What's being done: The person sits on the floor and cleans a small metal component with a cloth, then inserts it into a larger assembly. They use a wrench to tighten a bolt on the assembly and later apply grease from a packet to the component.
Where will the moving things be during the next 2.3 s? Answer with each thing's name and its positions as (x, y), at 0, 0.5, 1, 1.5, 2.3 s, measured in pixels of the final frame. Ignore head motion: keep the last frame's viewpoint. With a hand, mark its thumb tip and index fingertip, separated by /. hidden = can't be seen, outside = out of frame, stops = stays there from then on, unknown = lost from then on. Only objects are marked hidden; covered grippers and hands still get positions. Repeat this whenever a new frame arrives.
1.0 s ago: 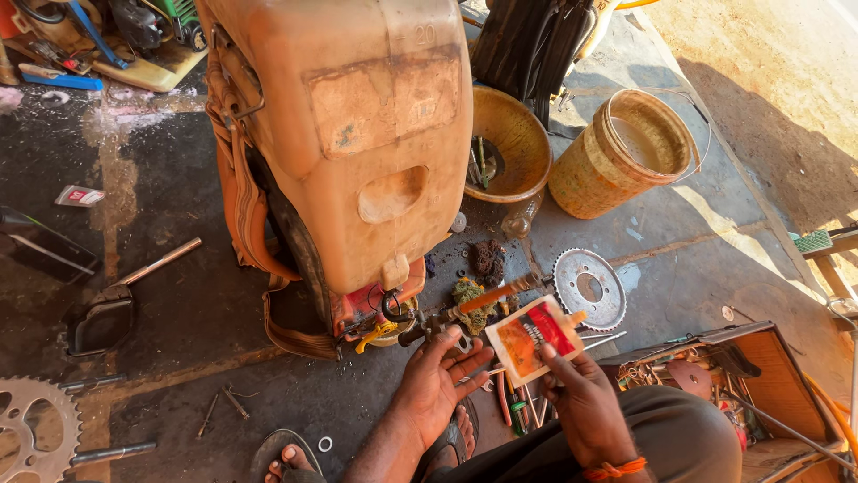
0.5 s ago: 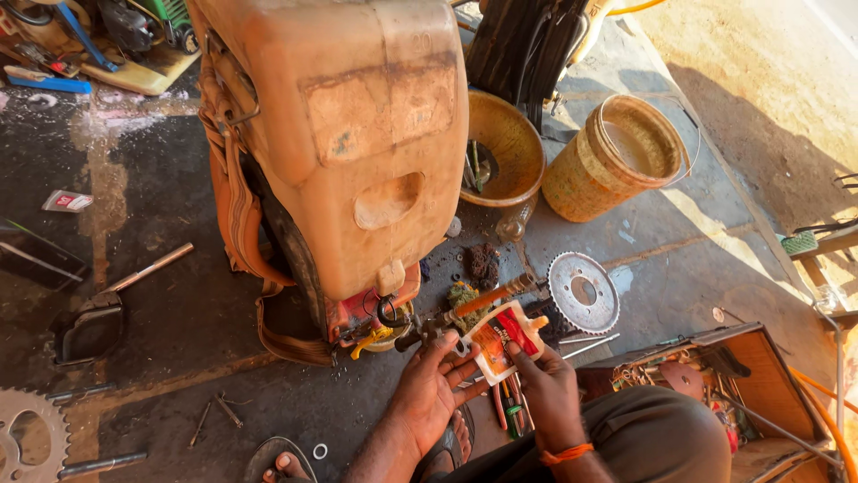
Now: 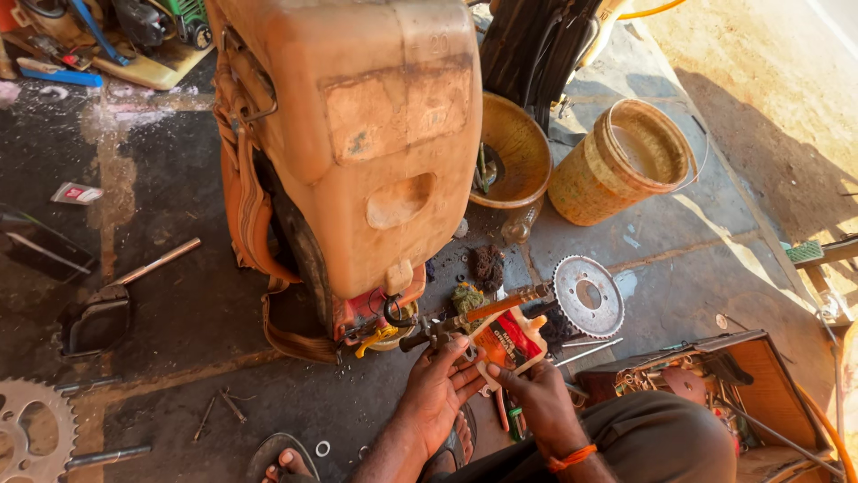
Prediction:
red and white grease packet: (507, 343) (494, 346) (469, 355) (474, 361) (483, 355)
metal piston rod with central yoke: (469, 318) (451, 323) (424, 327) (429, 334) (465, 329)
left hand: (458, 339)/(463, 337) (434, 350)/(441, 347) (421, 343)/(429, 344) (417, 354)/(418, 351) (454, 355)/(456, 350)
right hand: (491, 367)/(492, 369) (489, 359)/(480, 354) (462, 364)/(462, 348) (472, 368)/(472, 359) (475, 363)/(472, 362)

